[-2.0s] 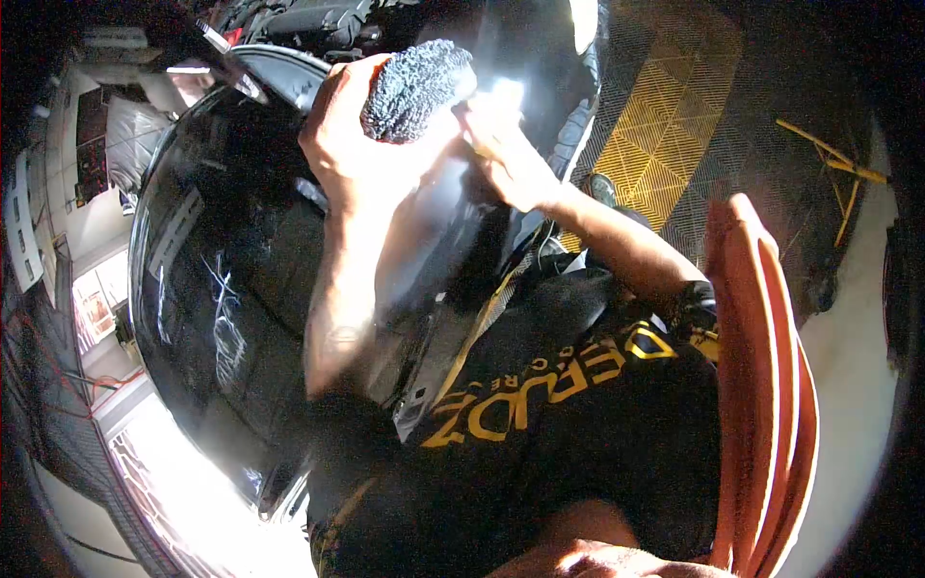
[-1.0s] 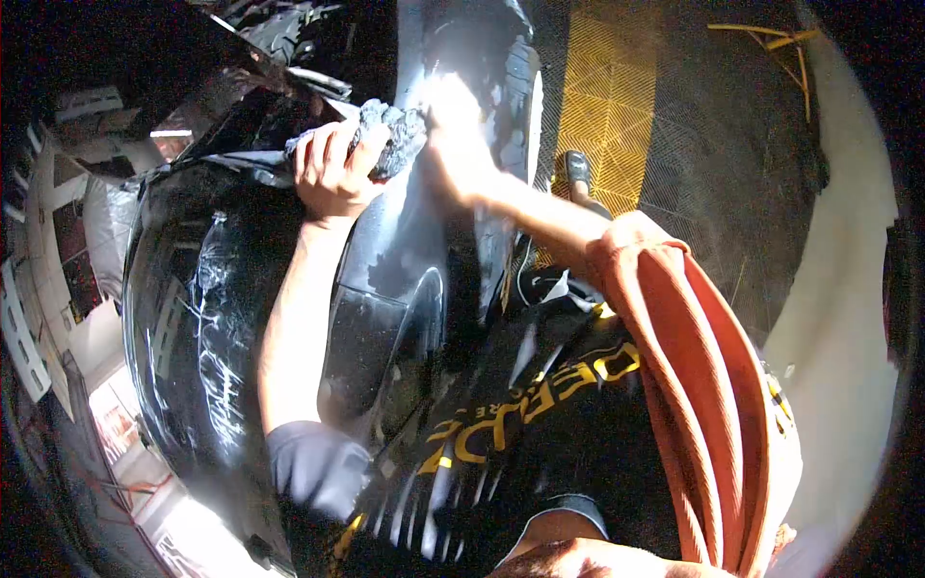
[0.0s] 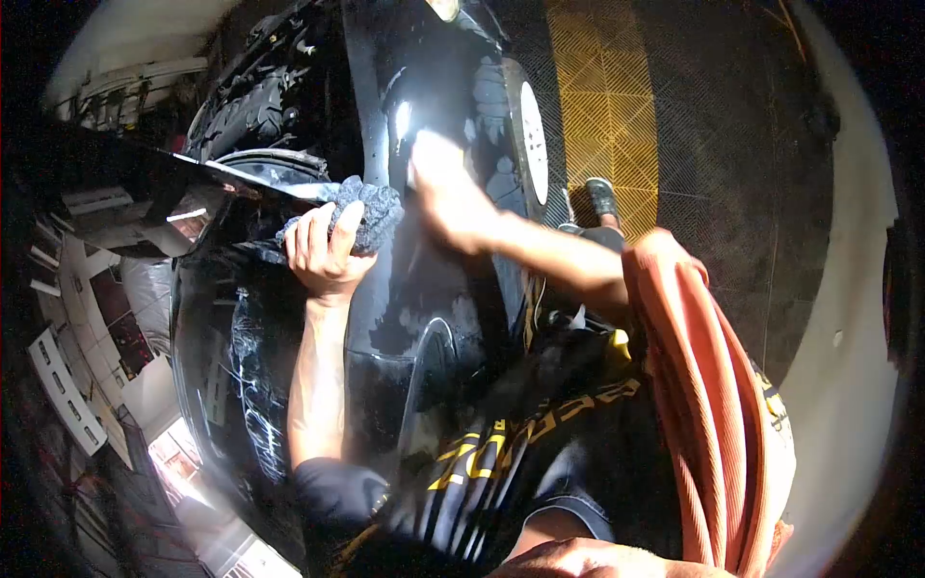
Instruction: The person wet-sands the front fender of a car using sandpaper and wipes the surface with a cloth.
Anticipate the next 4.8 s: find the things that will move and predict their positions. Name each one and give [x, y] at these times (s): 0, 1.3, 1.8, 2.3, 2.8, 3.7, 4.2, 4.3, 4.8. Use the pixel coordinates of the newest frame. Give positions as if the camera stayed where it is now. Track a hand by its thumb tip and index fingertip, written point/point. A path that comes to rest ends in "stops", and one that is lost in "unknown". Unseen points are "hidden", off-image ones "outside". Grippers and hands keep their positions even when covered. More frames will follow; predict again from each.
gray microfiber cloth: [361, 217] [335, 44] stops
sandpaper with yellow sanding pad: [431, 153] [438, 24] [446, 58] [423, 72] [425, 14] [470, 35] [472, 30] stops
left hand: [365, 225]/[354, 205] [341, 22]/[306, 39] [325, 29]/[304, 40] [328, 27]/[300, 45] [325, 33]/[295, 53] [330, 25]/[304, 43] [329, 21]/[310, 33] [330, 26]/[306, 41] [330, 24]/[301, 44]
right hand: [430, 187]/[415, 151] [424, 52]/[418, 22] [437, 94]/[427, 59] [422, 100]/[408, 72] [418, 31]/[413, 11] [455, 56]/[460, 27] [462, 48]/[466, 22] [462, 41]/[461, 14] [457, 45]/[462, 26]

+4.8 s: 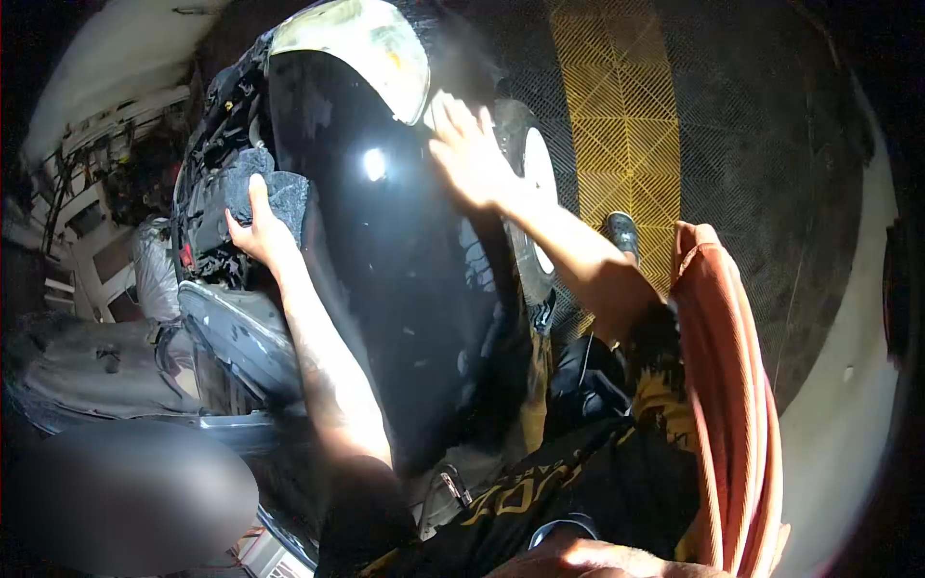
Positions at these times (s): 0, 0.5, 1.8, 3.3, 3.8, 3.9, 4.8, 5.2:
sandpaper with yellow sanding pad: [444, 114] [454, 130] [443, 106] [440, 109] [440, 114] [447, 145] [479, 179] [486, 155]
right hand: [432, 151]/[438, 112] [446, 160]/[439, 122] [429, 139]/[437, 99] [427, 142]/[426, 99] [437, 161]/[430, 113] [443, 187]/[436, 137] [469, 198]/[468, 153] [485, 201]/[486, 168]

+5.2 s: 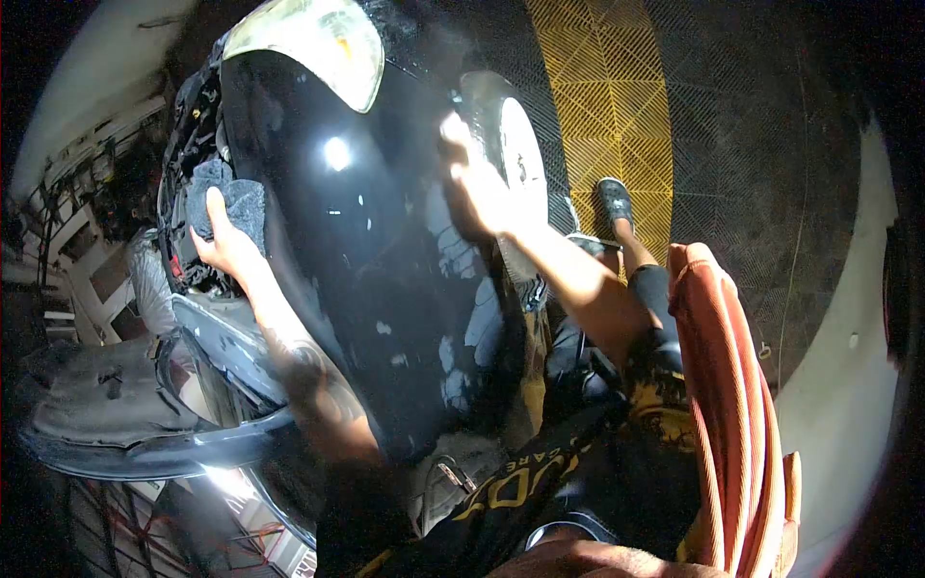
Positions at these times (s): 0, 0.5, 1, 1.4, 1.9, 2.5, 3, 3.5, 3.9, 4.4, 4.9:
gray microfiber cloth: [228, 202] [228, 201] [228, 202] [229, 199] [229, 198] [228, 199] [227, 200] [227, 193] [225, 192] [224, 191] [222, 185]
sandpaper with yellow sanding pad: [454, 133] [469, 151] [440, 141] [405, 165] [388, 112] [401, 87] [409, 98] [417, 194] [449, 258] [440, 212] [399, 154]
right hand: [456, 181]/[456, 146] [476, 180]/[474, 137] [437, 182]/[433, 133] [391, 204]/[387, 144] [368, 167]/[371, 114] [395, 131]/[386, 95] [398, 138]/[393, 87] [410, 242]/[400, 183] [437, 293]/[429, 241] [433, 253]/[426, 202] [390, 190]/[384, 152]

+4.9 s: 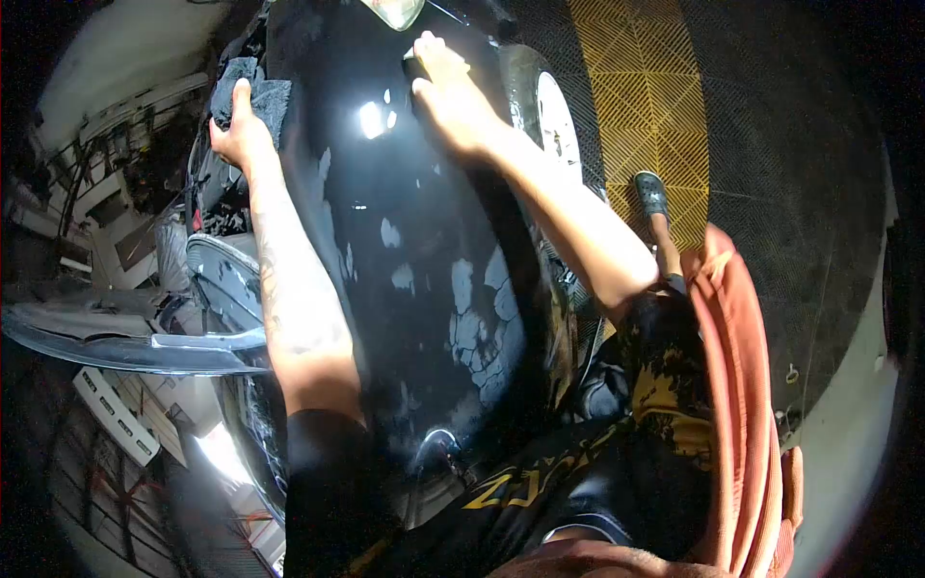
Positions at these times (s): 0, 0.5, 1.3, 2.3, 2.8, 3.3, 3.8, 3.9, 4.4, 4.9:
gray microfiber cloth: [252, 98] [253, 98] [254, 99] [252, 100] [249, 100] [233, 112] [287, 480] [267, 448] [271, 375] [271, 375]
sandpaper with yellow sanding pad: [431, 59] [394, 213] [387, 212] [354, 208] [363, 142] [362, 77] [348, 267] [355, 292] [339, 84] [304, 208]
left hand: [242, 80]/[221, 105] [246, 78]/[221, 105] [247, 78]/[217, 117] [245, 81]/[222, 119] [245, 83]/[226, 114] [235, 85]/[219, 120] [317, 475]/[270, 471] [287, 445]/[258, 441] [288, 374]/[252, 361] [281, 367]/[258, 367]
right hand: [418, 93]/[416, 59] [397, 241]/[365, 196] [401, 272]/[364, 205] [373, 264]/[329, 204] [376, 193]/[349, 126] [354, 120]/[342, 61] [358, 304]/[324, 248] [372, 321]/[326, 274] [332, 125]/[318, 79] [334, 249]/[286, 201]

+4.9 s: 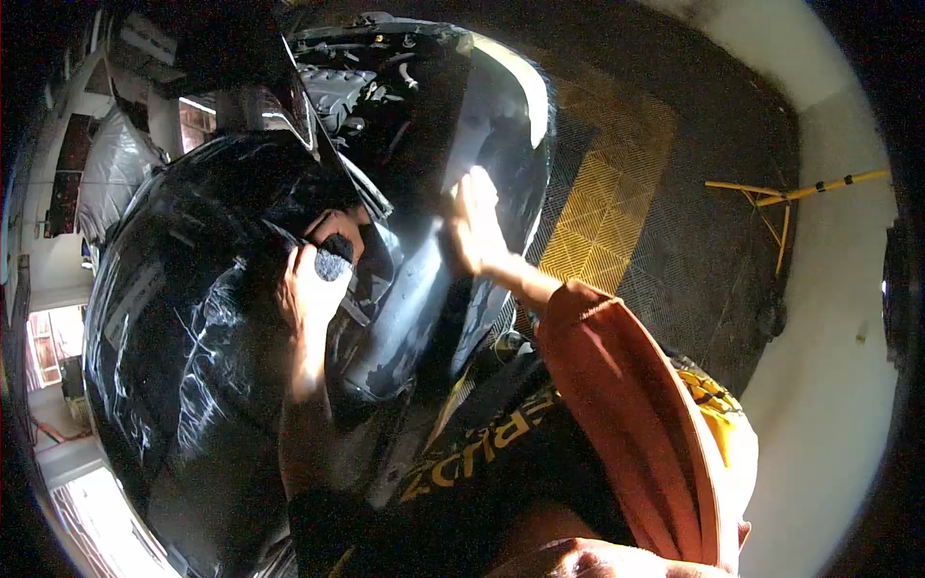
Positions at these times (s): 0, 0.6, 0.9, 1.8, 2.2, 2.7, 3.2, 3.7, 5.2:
gray microfiber cloth: [332, 264] [330, 264] [330, 263] [315, 313] [315, 313] [315, 313] [315, 313] [315, 313] [461, 150]
sandpaper with yellow sanding pad: [471, 191] [485, 139] [496, 189] [490, 390] [475, 415] [470, 453] [501, 470] [501, 470] [526, 159]
left hand: [344, 264]/[318, 252] [346, 262]/[318, 250] [346, 263]/[317, 254] [462, 396]/[450, 371] [435, 434]/[429, 409] [415, 446]/[415, 436] [463, 473]/[466, 463] [459, 450]/[451, 430] [518, 169]/[510, 159]
right hand: [461, 222]/[468, 180] [473, 166]/[470, 139] [502, 209]/[490, 203] [519, 397]/[517, 383] [509, 416]/[508, 399] [497, 469]/[490, 447] [520, 475]/[519, 456] [537, 491]/[492, 436] [512, 195]/[520, 157]

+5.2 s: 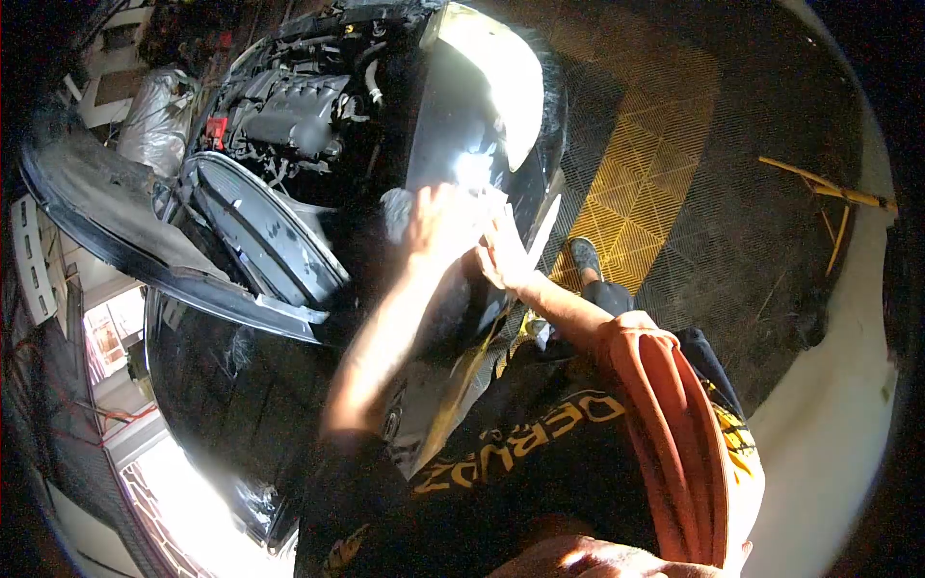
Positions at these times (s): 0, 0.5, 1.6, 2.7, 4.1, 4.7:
gray microfiber cloth: [409, 211] [431, 169] [432, 171] stops
sandpaper with yellow sanding pad: [491, 204] [485, 159] [463, 69] [443, 51] stops
left hand: [478, 222]/[469, 209] [443, 185]/[414, 160] [438, 179]/[418, 159] [438, 187]/[418, 165] stops
right hand: [474, 249]/[481, 205] [461, 193]/[472, 148] [454, 86]/[453, 59] [437, 70]/[435, 55] [437, 73]/[434, 51] [434, 68]/[439, 41]

